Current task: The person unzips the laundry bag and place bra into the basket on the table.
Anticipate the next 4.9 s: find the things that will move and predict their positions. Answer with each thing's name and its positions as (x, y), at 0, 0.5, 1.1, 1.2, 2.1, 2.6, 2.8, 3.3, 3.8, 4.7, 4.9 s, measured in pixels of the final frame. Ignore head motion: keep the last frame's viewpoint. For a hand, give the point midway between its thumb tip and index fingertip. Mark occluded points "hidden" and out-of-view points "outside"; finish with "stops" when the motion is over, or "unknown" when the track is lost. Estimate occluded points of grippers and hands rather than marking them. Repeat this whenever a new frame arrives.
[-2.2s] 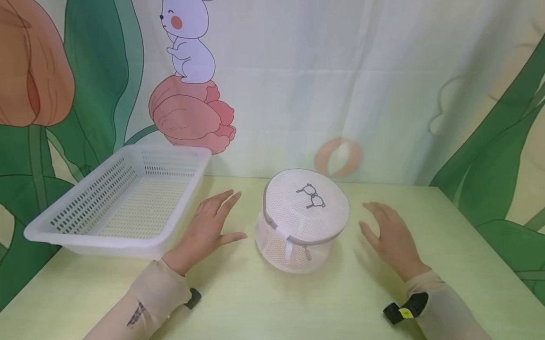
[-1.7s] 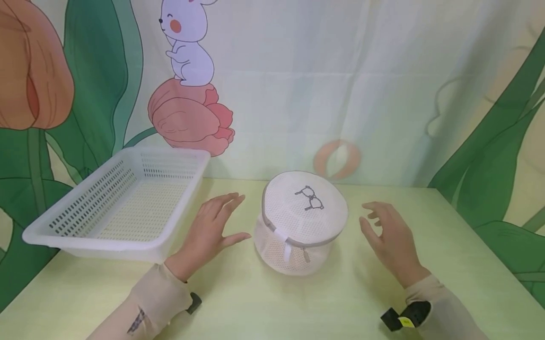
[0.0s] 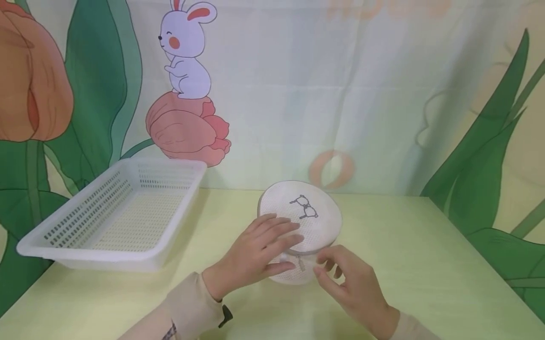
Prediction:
right hand: (314, 256) (307, 261) (302, 253) (301, 252) (298, 255) (300, 254) stops

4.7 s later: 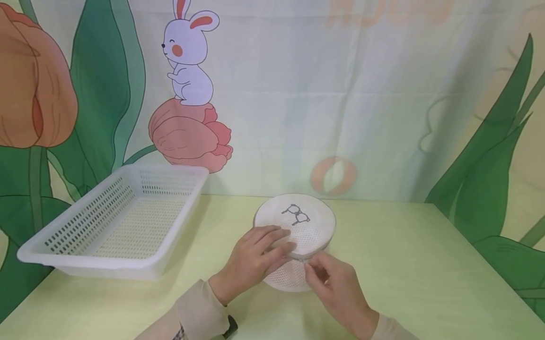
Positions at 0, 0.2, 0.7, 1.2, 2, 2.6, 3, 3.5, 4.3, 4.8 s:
left hand: (291, 244) (291, 244) (290, 244) (287, 243) (282, 239) (279, 237) (277, 236) (273, 232) (269, 230) (266, 226)
right hand: (305, 262) (306, 262) (307, 261) (308, 260) (309, 259) (310, 257) (312, 255) (313, 254) (316, 252) (318, 250)

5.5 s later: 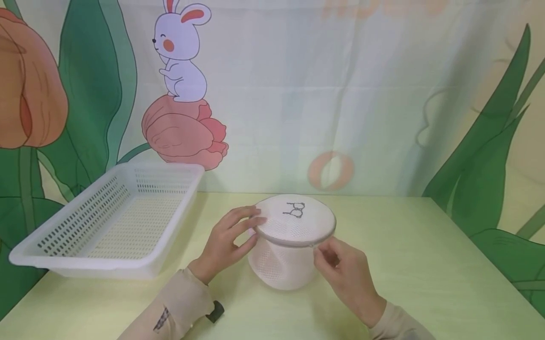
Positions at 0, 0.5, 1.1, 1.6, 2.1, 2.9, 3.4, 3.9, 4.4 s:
left hand: (263, 221) (274, 232) (293, 245) (293, 244) (290, 243) (287, 243) (284, 240) stops
right hand: (314, 247) (312, 249) (309, 252) (304, 253) stops

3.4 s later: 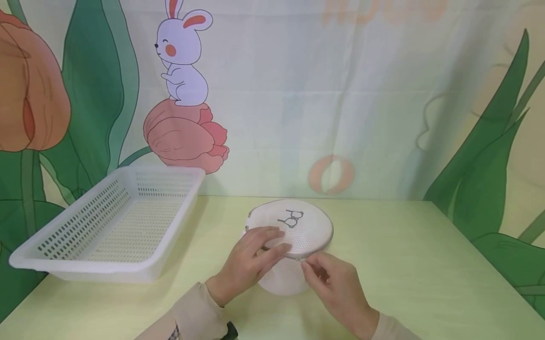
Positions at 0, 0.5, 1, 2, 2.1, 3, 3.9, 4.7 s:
left hand: (285, 243) (283, 241) (282, 241) (279, 239) (279, 239) (274, 236) (270, 234) (265, 231)
right hand: (302, 260) (303, 258) (304, 257) (305, 255) (305, 254) (307, 253) stops

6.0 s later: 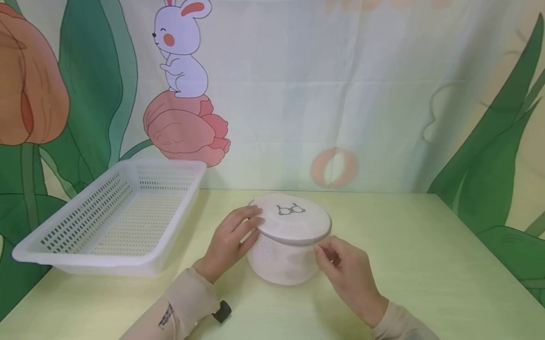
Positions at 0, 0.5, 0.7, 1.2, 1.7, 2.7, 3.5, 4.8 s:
left hand: (262, 221) (275, 232) (282, 236) (291, 243) (291, 244) (289, 243) (284, 241) (279, 237)
right hand: (313, 244) (313, 245) (312, 245) (308, 248) (302, 252) (301, 254) (303, 253) (306, 250)

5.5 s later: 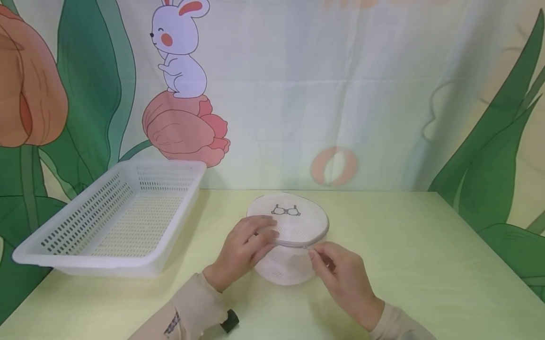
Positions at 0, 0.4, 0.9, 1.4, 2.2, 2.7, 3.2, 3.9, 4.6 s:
left hand: (276, 234) (274, 232) (272, 231) (269, 230) (264, 225) (263, 223) (264, 224) (283, 236) (292, 241)

